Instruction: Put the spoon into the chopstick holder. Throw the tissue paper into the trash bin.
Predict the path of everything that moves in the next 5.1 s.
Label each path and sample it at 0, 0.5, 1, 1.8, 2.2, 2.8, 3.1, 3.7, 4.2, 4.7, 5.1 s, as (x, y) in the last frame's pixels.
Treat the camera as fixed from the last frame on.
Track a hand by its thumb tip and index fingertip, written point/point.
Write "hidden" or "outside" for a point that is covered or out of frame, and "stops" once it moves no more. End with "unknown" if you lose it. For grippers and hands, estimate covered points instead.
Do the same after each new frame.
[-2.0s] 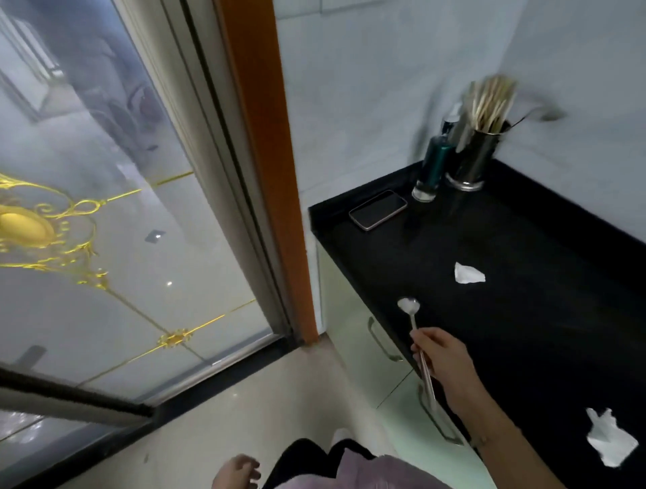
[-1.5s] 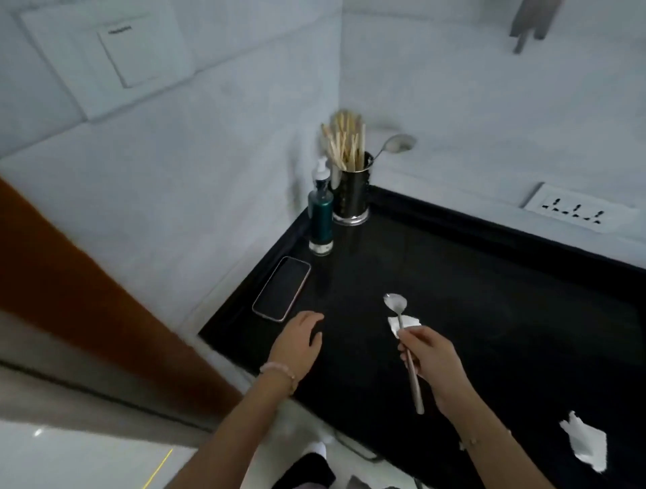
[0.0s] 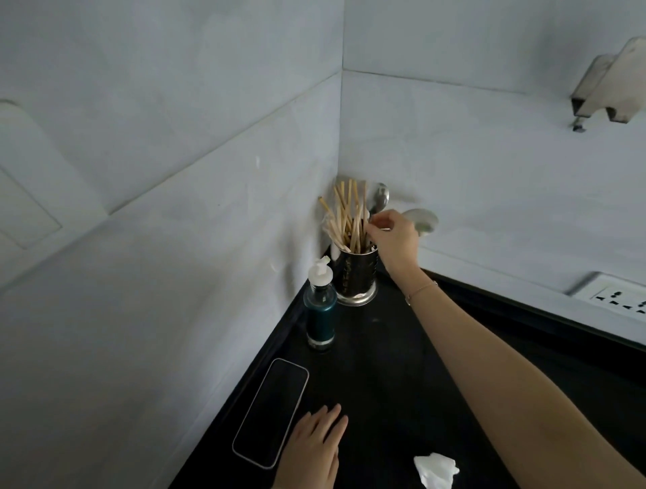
long metal spoon: (378, 203) (372, 234) (379, 232) (379, 232) (379, 232) (379, 232) hidden hidden hidden hidden hidden
crumpled white tissue: (436, 471) (436, 471) (436, 471) (436, 471) (436, 482) outside outside outside hidden hidden hidden
left hand: outside/(356, 442) outside/(353, 446) (338, 439)/(349, 403) (403, 472)/(409, 430) outside/(443, 468) outside outside outside unknown
right hand: (368, 224)/(370, 220) (367, 246)/(368, 247) (391, 310)/(389, 300) outside outside outside outside unknown

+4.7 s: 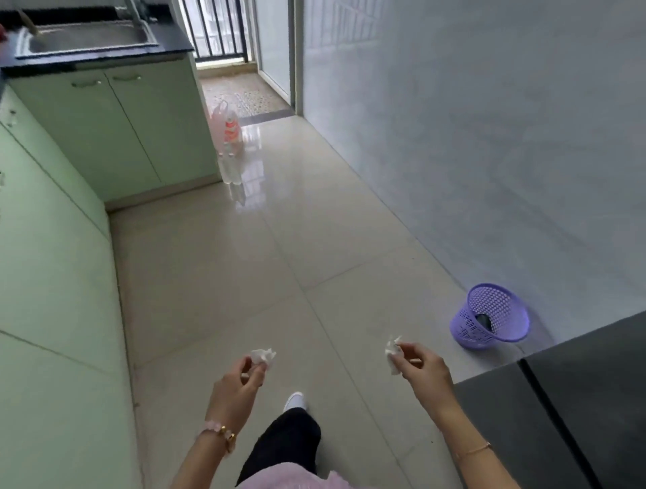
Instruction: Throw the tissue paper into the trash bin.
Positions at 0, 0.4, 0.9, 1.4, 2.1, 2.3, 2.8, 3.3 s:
crumpled white tissue: (262, 358) (316, 232) (395, 189) (476, 203) (493, 261) (480, 281) (477, 307) (477, 307)
crumpled white tissue: (394, 355) (413, 264) (484, 217) (524, 244) (493, 283) (483, 310) (481, 319) (481, 319)
left hand: (265, 362)/(266, 366) (322, 221)/(321, 228) (405, 172)/(402, 178) (496, 179)/(489, 182) (517, 244)/(521, 246) (500, 270)/(502, 270) (493, 282)/(496, 283) (519, 224)/(514, 230)
right hand: (388, 351)/(390, 351) (411, 255)/(412, 255) (485, 205)/(486, 203) (532, 227)/(528, 227) (510, 271)/(505, 271) (496, 300)/(493, 300) (486, 314)/(491, 322) (502, 277)/(495, 274)

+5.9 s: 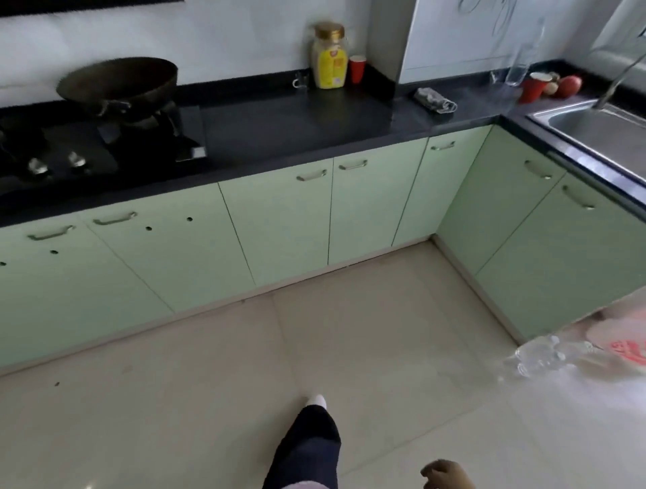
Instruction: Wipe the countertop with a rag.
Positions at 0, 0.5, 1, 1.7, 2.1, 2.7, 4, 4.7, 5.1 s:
light gray rag: (435, 100) (435, 100) (435, 100) (435, 100) (431, 97) (430, 98) (396, 117) (399, 115) (378, 122)

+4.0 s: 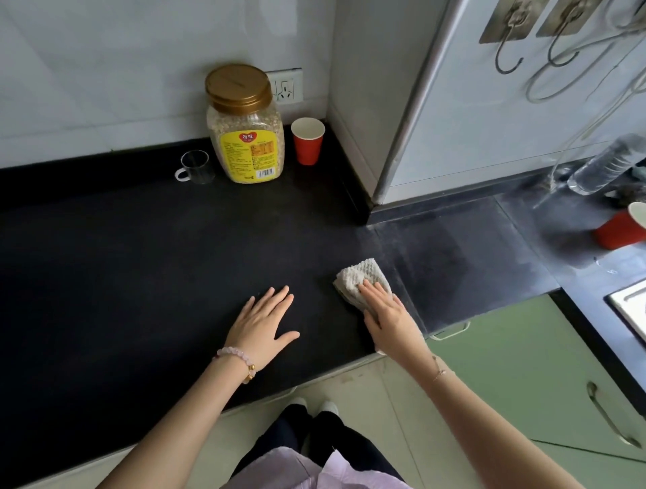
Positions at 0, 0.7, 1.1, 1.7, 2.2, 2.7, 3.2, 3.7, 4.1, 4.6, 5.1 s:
light gray rag: (363, 285) (370, 278) (328, 289) (321, 260) (370, 279) (270, 298) (313, 270) (362, 264) (305, 304) (312, 305) (426, 265)
left hand: (298, 326)/(292, 288) (239, 334)/(241, 304) (223, 347)/(232, 316) (226, 342)/(235, 309) (226, 342)/(234, 311) (221, 336)/(229, 311) (223, 340)/(231, 314) (223, 335)/(232, 308) (222, 336)/(230, 309) (220, 357)/(226, 328) (296, 322)/(301, 302)
right hand: (366, 311)/(358, 285) (376, 297)/(376, 270) (346, 323)/(329, 294) (321, 271)/(320, 247) (375, 296)/(368, 273) (280, 311)/(268, 298) (316, 281)/(312, 268) (373, 273)/(368, 258) (315, 325)/(309, 301) (320, 323)/(317, 299) (433, 273)/(432, 257)

